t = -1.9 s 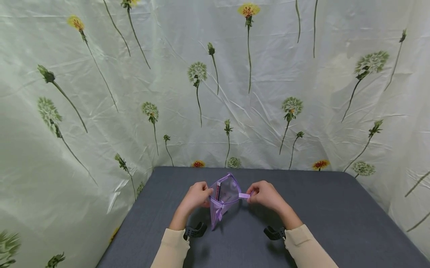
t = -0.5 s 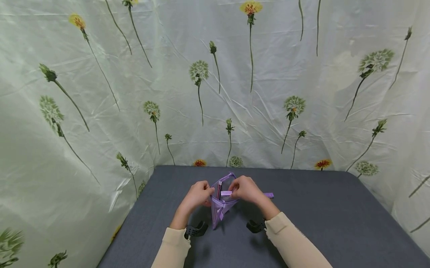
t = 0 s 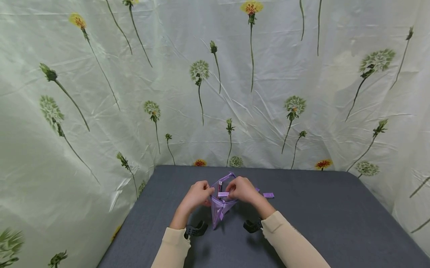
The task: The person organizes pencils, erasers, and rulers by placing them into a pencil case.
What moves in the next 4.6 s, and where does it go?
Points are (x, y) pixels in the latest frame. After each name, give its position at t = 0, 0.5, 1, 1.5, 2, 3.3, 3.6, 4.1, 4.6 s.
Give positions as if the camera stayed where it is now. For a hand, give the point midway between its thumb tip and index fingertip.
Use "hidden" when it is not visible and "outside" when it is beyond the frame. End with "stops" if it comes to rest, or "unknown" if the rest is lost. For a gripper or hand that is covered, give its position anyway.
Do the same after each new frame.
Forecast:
right hand: (225, 196) (223, 196) (227, 192) (241, 189) (254, 186) (270, 197) stops

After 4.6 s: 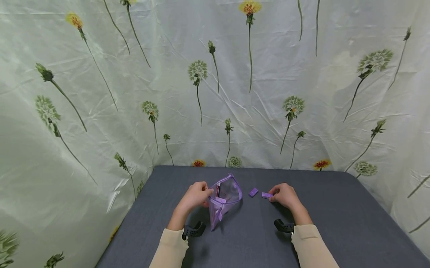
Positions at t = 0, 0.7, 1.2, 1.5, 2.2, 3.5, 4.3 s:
purple eraser: (267, 196) (266, 194) (261, 192) (257, 193) (249, 190) (227, 190) (222, 193)
right hand: (269, 199) (268, 198) (263, 196) (258, 196) (250, 194) (228, 194) (222, 196)

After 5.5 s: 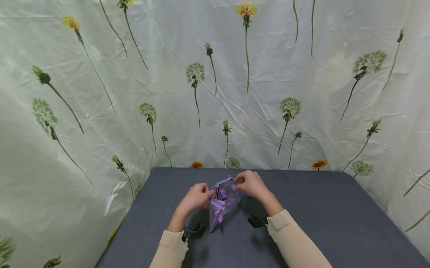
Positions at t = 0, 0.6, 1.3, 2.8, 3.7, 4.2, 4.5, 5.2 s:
right hand: (233, 186) (247, 187) (252, 194) (252, 201) (252, 203) (255, 203) (257, 203) (254, 199)

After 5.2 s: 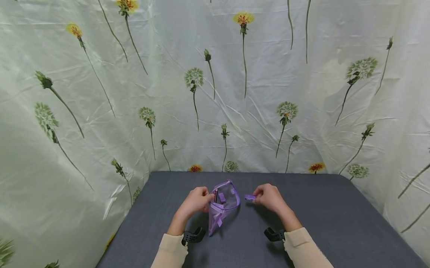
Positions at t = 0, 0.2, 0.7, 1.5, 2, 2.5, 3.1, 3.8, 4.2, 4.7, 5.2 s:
purple mesh pencil case: (222, 206) (223, 206) (223, 206) (219, 207) (219, 208) (220, 208) (223, 207) (233, 208) (242, 212) (246, 214) (246, 216)
shiny dark purple eraser: (251, 197) (248, 197) (239, 195) (225, 197) (220, 196) (219, 200) (220, 201) (230, 202) hidden hidden hidden
left hand: (209, 200) (209, 200) (209, 199) (209, 199) (209, 200) (209, 200) (210, 199) (222, 198) (232, 203) (245, 210) (255, 213)
right hand: (253, 201) (250, 201) (241, 200) (227, 200) (221, 200) (224, 197) (232, 192) (244, 189) (251, 189) (260, 193) (265, 196)

